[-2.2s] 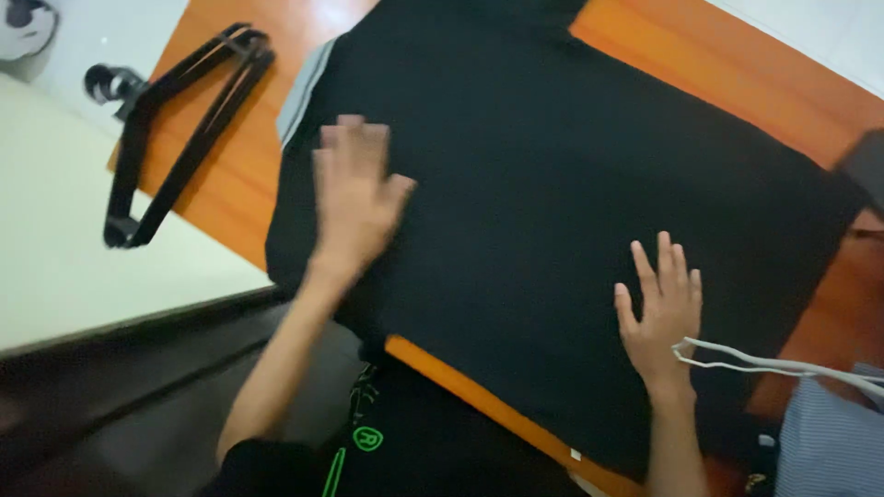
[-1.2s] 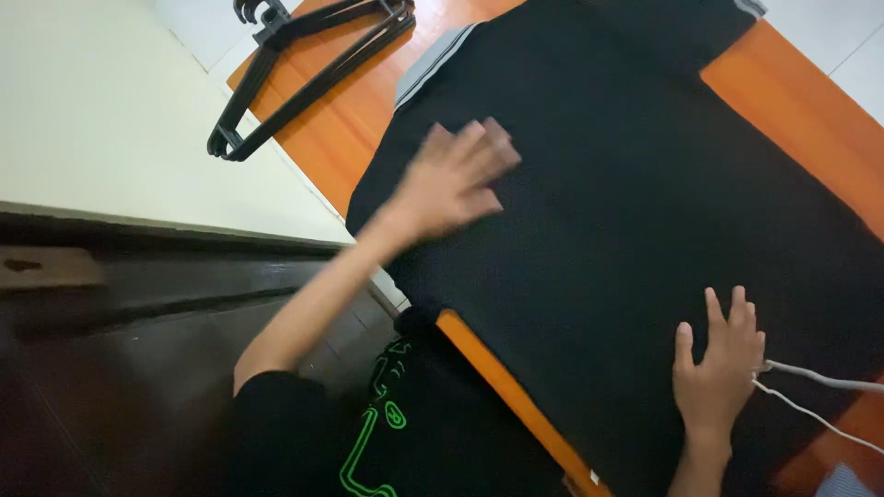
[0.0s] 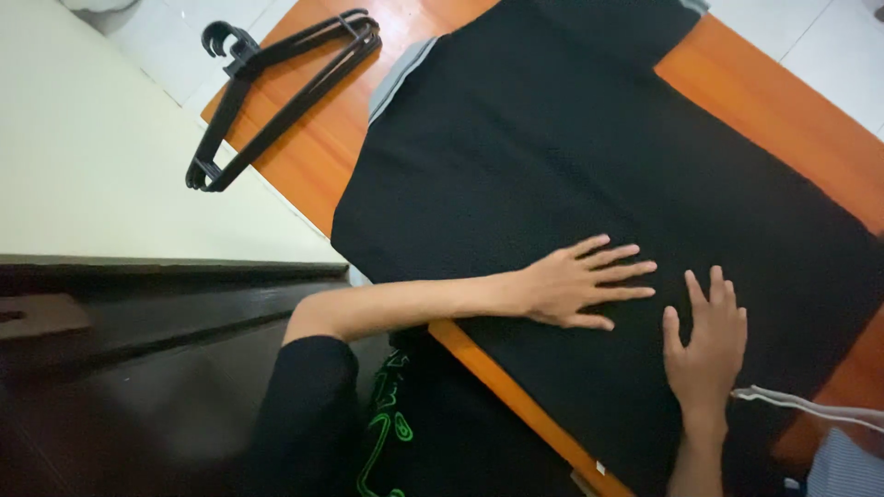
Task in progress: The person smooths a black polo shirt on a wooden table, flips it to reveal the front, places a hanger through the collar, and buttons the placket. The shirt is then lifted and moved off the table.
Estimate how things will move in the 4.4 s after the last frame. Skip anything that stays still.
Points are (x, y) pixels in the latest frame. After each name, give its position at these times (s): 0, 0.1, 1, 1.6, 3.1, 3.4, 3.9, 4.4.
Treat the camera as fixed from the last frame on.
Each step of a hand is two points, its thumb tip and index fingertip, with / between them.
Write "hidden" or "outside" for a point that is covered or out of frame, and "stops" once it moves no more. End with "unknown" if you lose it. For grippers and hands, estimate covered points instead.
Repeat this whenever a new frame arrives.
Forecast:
black polo shirt with grey collar: (580, 221) (580, 221) (580, 221) (580, 221) (580, 221) (580, 221) (545, 224) (564, 246)
left hand: (609, 328)/(648, 295) (600, 297)/(638, 266) (567, 81)/(575, 31) (537, 59)/(562, 23) (435, 93)/(430, 35) (392, 91)/(367, 51) (358, 65)/(335, 56) (413, 98)/(399, 90)
right hand: (669, 313)/(686, 276) (664, 316)/(685, 278) (673, 329)/(693, 296) (534, 120)/(558, 80) (654, 310)/(694, 282) (562, 328)/(587, 289) (427, 331)/(431, 292) (429, 318)/(436, 274)

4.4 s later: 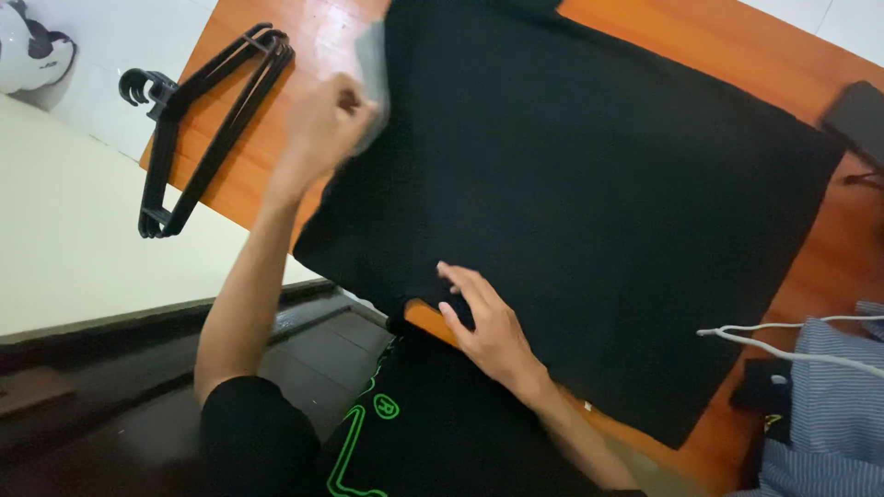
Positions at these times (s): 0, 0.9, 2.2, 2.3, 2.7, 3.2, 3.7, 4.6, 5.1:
black polo shirt with grey collar: (552, 207) (621, 269) (499, 404) (503, 406) (566, 224) (553, 209) (557, 185) (552, 242) (553, 208)
left hand: (370, 106)/(355, 103) (768, 195)/(772, 182) (443, 372)/(438, 357) (436, 361)/(417, 359) (425, 109)/(457, 84) (501, 49)/(508, 24) (512, 147)/(528, 97) (557, 187)/(571, 186) (521, 18)/outside
right hand: (444, 309)/(439, 267) (667, 413)/(678, 405) (588, 421)/(568, 364) (608, 419)/(571, 378) (808, 163)/(844, 127) (706, 94)/(743, 51) (713, 119)/(753, 82) (603, 221)/(598, 203) (667, 51)/(661, 40)

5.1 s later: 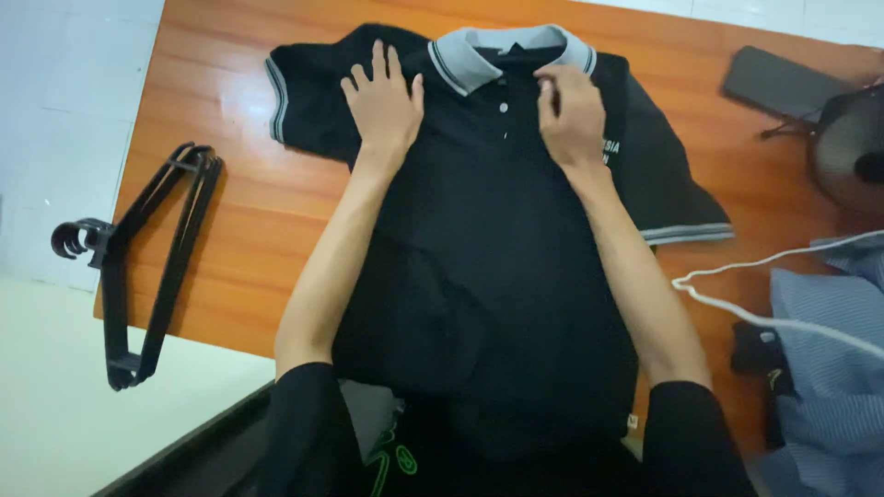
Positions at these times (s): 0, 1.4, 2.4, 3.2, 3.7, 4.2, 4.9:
left hand: (418, 76)/(386, 48) (441, 88)/(429, 36) (389, 94)/(357, 47) (391, 77)/(357, 42) (488, 93)/(470, 43) stops
right hand: (545, 83)/(538, 75) (560, 153)/(564, 111) (591, 89)/(610, 51) (511, 107)/(543, 65) (647, 128)/(682, 92) (619, 155)/(637, 112) (582, 161)/(604, 115)

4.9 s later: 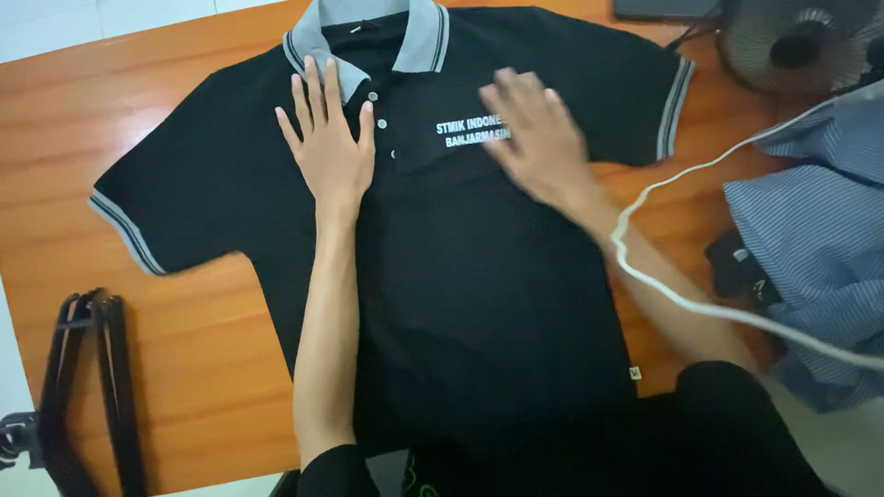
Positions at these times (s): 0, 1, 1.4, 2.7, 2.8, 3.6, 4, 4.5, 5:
left hand: (369, 105)/(329, 62) (366, 106)/(333, 69) (300, 160)/(269, 123) (320, 345)/(293, 305) (302, 345)/(256, 310) (324, 146)/(300, 113) (320, 135)/(291, 93) (316, 132)/(286, 89) (386, 154)/(391, 126)
right hand: (487, 141)/(490, 88) (509, 86)/(530, 39) (370, 117)/(356, 74) (373, 99)/(363, 64) (373, 98)/(361, 61) (418, 414)/(377, 380) (453, 214)/(450, 157) (454, 305)/(421, 277) (492, 186)/(480, 132)

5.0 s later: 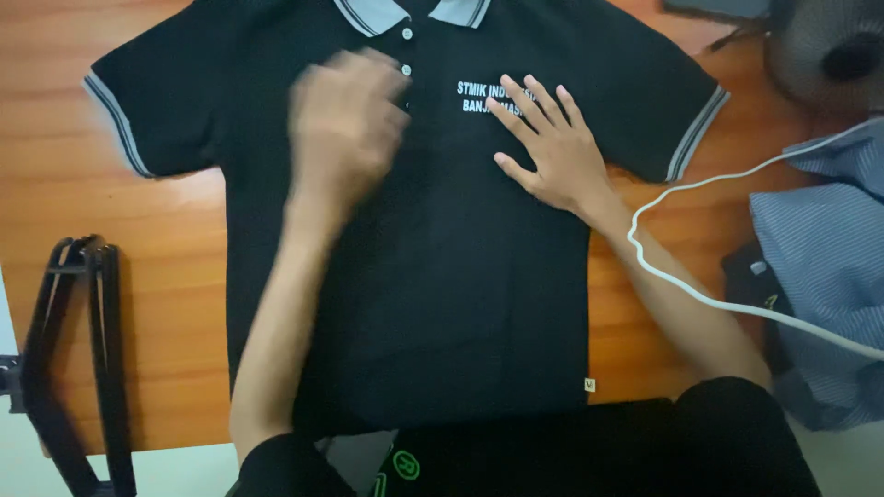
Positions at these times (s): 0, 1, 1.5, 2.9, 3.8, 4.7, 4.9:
left hand: (393, 103)/(400, 73) (541, 392)/(579, 352) (545, 411)/(579, 356) (419, 203)/(425, 160) stops
right hand: (498, 156)/(491, 97) (544, 56)/(569, 15) (431, 206)/(425, 148) (446, 379)/(415, 333) (454, 325)/(421, 300) (448, 130)/(451, 77) (533, 84)/(550, 37)

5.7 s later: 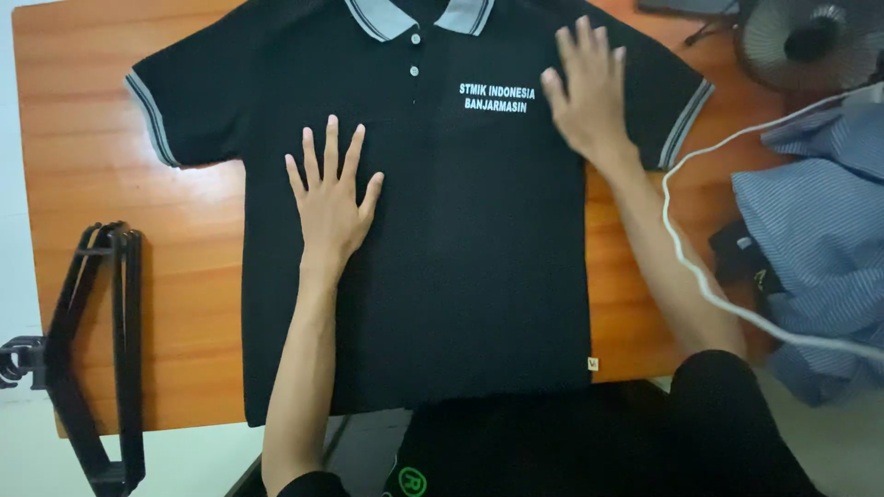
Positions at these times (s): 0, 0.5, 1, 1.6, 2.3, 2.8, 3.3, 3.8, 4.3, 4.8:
black polo shirt with grey collar: (417, 200) (417, 200) (417, 200) (417, 200) (417, 200) (417, 200) (417, 200) (417, 200) (417, 200) (436, 244)
black plastic hanger: hidden hidden hidden hidden hidden (47, 395) (50, 391) (222, 197) (459, 27) (420, 28)
left hand: (383, 176)/(359, 129) (381, 173)/(358, 126) (373, 178)/(352, 129) (289, 108)/(258, 63) (216, 215)/(186, 181) (81, 376)/outside (103, 389)/outside (236, 234)/(175, 187) (531, 392)/(569, 335) (589, 403)/(617, 377)
right hand: (550, 73)/(564, 31) (595, 66)/(628, 32) (414, 78)/(415, 26) (415, 80)/(408, 28) (406, 94)/(404, 45) (251, 212)/(220, 167) (195, 317)/(141, 294) (312, 140)/(287, 114) (532, 59)/(522, 64) (522, 37)/(518, 41)

